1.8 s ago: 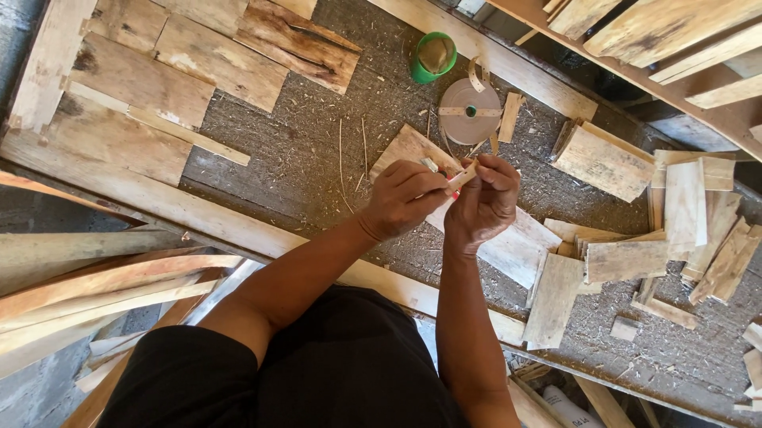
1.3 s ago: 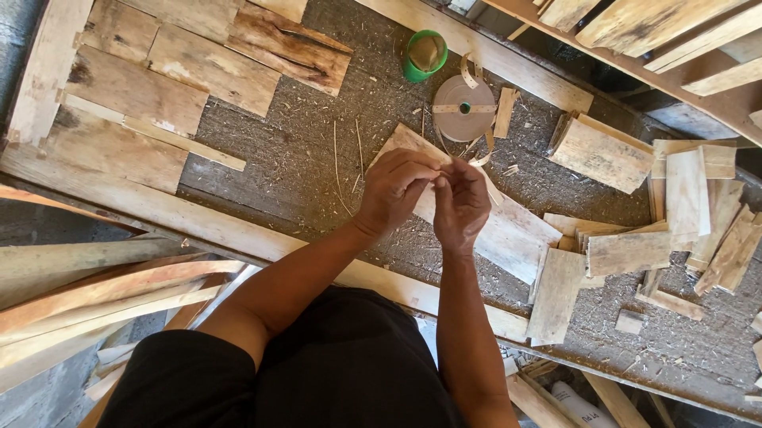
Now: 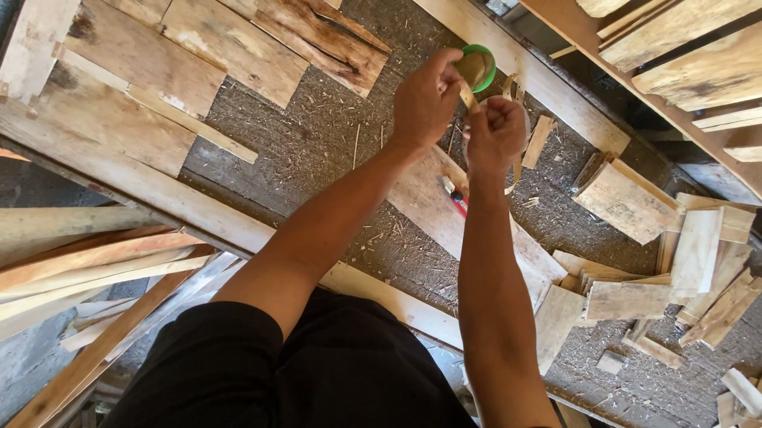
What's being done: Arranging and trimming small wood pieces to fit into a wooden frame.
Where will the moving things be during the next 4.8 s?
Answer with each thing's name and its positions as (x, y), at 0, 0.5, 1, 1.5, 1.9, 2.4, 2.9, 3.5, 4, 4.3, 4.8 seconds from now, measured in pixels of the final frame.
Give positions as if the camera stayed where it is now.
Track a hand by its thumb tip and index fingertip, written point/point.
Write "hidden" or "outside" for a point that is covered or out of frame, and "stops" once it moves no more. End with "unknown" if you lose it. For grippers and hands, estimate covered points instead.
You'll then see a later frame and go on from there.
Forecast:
short strip of brown paper tape: (468, 96) (457, 64) (464, 72) (475, 55) (467, 67) (464, 64) (449, 68) (448, 158) (457, 214) (437, 218) (439, 219)
left hand: (464, 79)/(462, 58) (468, 71)/(423, 45) (467, 64)/(416, 42) (441, 46)/(430, 45) (462, 54)/(458, 40) (452, 59)/(442, 49) (438, 66)/(429, 57) (440, 157)/(437, 151) (454, 219)/(453, 217) (442, 221)/(446, 211) (443, 222)/(452, 205)
right hand: (477, 106)/(487, 102) (471, 80)/(487, 77) (471, 82)/(488, 80) (485, 69)/(505, 63) (482, 76)/(500, 63) (462, 110)/(460, 54) (471, 105)/(476, 54) (471, 153)/(490, 140) (466, 206)/(485, 183) (482, 210)/(486, 198) (469, 220)/(478, 209)

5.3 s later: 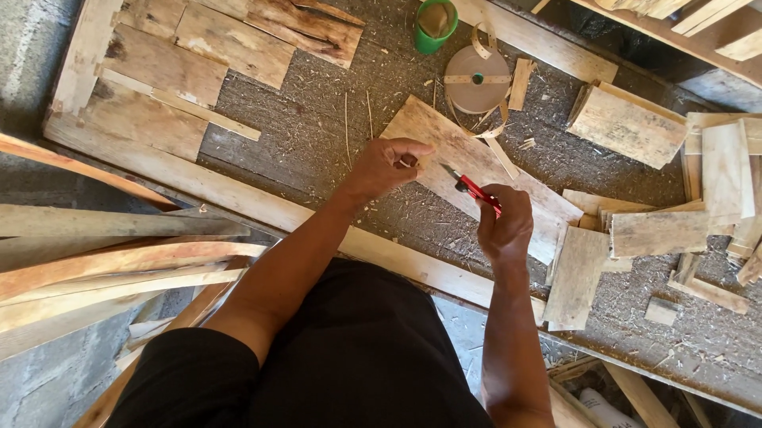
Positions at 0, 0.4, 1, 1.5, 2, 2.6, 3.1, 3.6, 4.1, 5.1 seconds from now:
red utility knife: (474, 191) (458, 189) (454, 192) (448, 192) (439, 189) (481, 185) (489, 166) stops
short strip of brown paper tape: (420, 164) (424, 171) (426, 176) (425, 176) (419, 180) (402, 187) (400, 203) (351, 196) (265, 155) (135, 82)
left hand: (422, 171)/(431, 147) (426, 178)/(437, 156) (424, 179)/(437, 161) (424, 177)/(435, 163) (421, 182)/(433, 167) (403, 192)/(398, 153) (396, 208)/(389, 173) (336, 185)/(333, 155) (234, 139)/(244, 118) (155, 119)/(149, 110)
right hand: (484, 197)/(486, 192) (475, 195)/(474, 198) (467, 203)/(470, 202) (471, 207)/(468, 200) (469, 210)/(461, 204) (490, 199)/(493, 191) (415, 203)/(409, 197) (360, 194)/(363, 194) (274, 151)/(280, 153) (127, 65)/(129, 70)

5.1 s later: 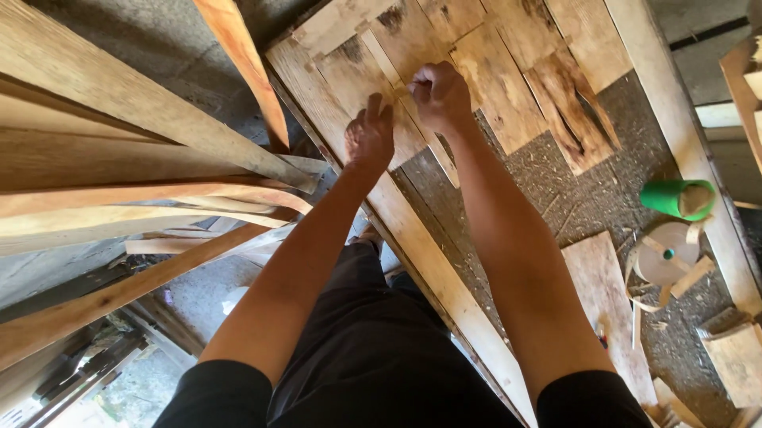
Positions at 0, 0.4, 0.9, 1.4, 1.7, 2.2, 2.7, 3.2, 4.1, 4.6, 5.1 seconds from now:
short strip of brown paper tape: (402, 92) (395, 84) (399, 87) (400, 86) (400, 83) (399, 79) (401, 76) (399, 77) hidden hidden hidden
left hand: (382, 123)/(385, 112) (389, 126)/(388, 105) (390, 128)/(390, 87) (394, 128)/(390, 86) (395, 128)/(388, 89) (393, 122)/(389, 82) (391, 118)/(387, 78) (390, 94)/(376, 58) (429, 123)/(417, 86) (445, 101)/(427, 92) (446, 62)/(446, 48)
right hand: (418, 84)/(415, 87) (404, 80)/(406, 82) (406, 82)/(413, 81) (411, 72)/(414, 81) (418, 67)/(414, 75) (406, 70)/(420, 62) (411, 61)/(421, 57) (417, 73)/(414, 64) (433, 147)/(439, 151) (440, 152)/(446, 148) (488, 165)/(490, 172)

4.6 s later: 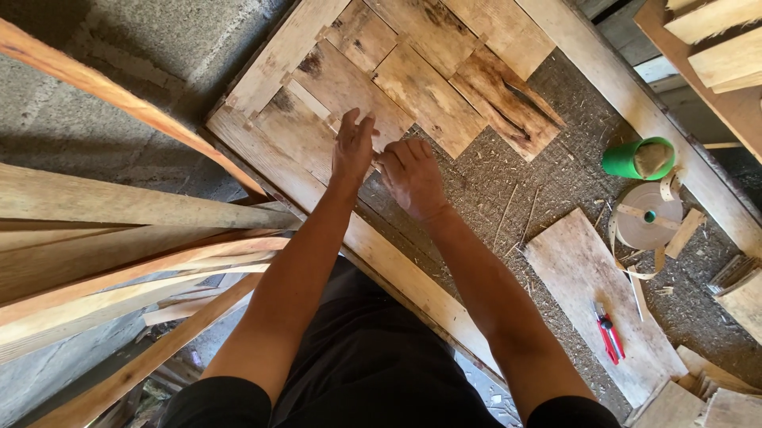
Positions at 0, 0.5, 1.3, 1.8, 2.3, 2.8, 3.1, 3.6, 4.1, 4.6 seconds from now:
left hand: (370, 112)/(356, 107) (368, 73)/(364, 59) (387, 53)/(354, 16) (383, 50)/(348, 14) (373, 46)/(341, 8) (369, 42)/(344, 2) (369, 44)/(345, 2) (373, 46)/(344, 5) (373, 48)/(345, 6) (377, 43)/(335, 3)
right hand: (377, 163)/(381, 158) (424, 165)/(428, 171) (448, 101)/(446, 105) outside outside outside outside outside outside outside

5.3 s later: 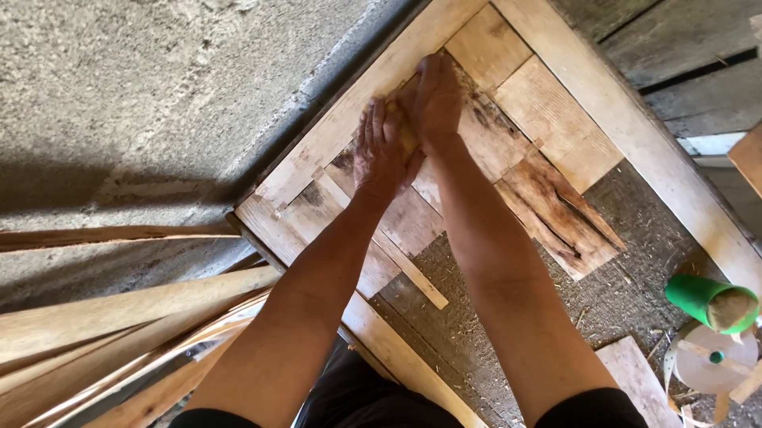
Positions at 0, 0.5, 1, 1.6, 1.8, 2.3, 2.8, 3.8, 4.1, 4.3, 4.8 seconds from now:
left hand: (423, 145)/(388, 100) (428, 151)/(401, 114) (434, 160)/(415, 117) (426, 156)/(415, 104) (421, 159)/(416, 102) (421, 154)/(418, 103) (376, 108)/(377, 83) (395, 245)/(365, 201) (395, 246)/(375, 203) (394, 242)/(376, 201) (479, 391)/(484, 353)
right hand: (403, 86)/(421, 67) (470, 173)/(462, 165) (443, 380)/(456, 362) (473, 401)/(491, 387) (470, 402)/(487, 386) (468, 402)/(483, 387) (473, 398)/(488, 383) (476, 395)/(491, 381) (473, 392)/(490, 381) (475, 392)/(491, 379) outside

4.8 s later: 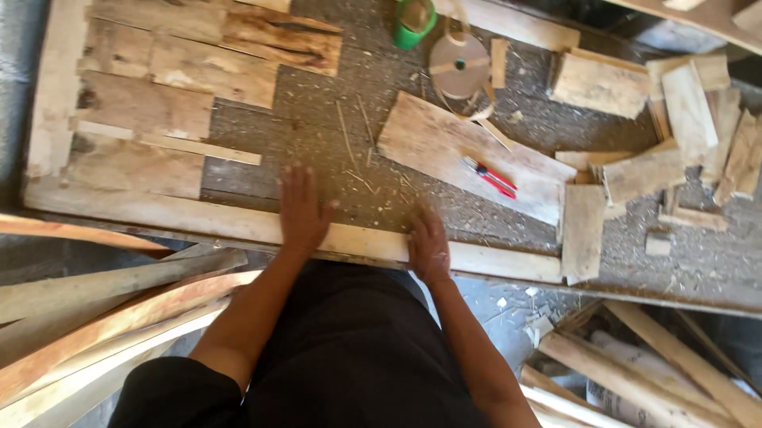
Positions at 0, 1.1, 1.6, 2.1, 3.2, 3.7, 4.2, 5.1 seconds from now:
red utility knife: (492, 178) (492, 178) (498, 186) (589, 229) (611, 238) (583, 246) (569, 223) (555, 221)
long wide veneer sheet: (473, 158) (473, 158) (473, 158) (488, 156) (440, 165) (446, 165) (443, 165) (453, 162)
pale rectangular veneer piece: (582, 232) (582, 232) (582, 232) (596, 216) (589, 219) (601, 223) stops
narrow tan veneer piece: hidden hidden hidden hidden (588, 271) (560, 234) (545, 213) (523, 213)
thin short wood strip: (494, 133) (494, 133) (494, 133) (494, 133) (494, 133) (494, 133) (494, 133) (526, 119)
left hand: (335, 199)/(308, 167) (398, 220)/(381, 185) (401, 203)/(382, 183) (412, 157)/(396, 131) (345, 161)/(338, 155) (350, 161)/(346, 156) (344, 164)/(338, 154) (497, 135)/(487, 131)
right hand: (413, 237)/(412, 214) (500, 200)/(523, 177) (496, 201)/(503, 185) (557, 237)/(596, 226) (570, 257)/(600, 232) (553, 262)/(566, 243) (538, 243)/(560, 215) (534, 247)/(552, 209)

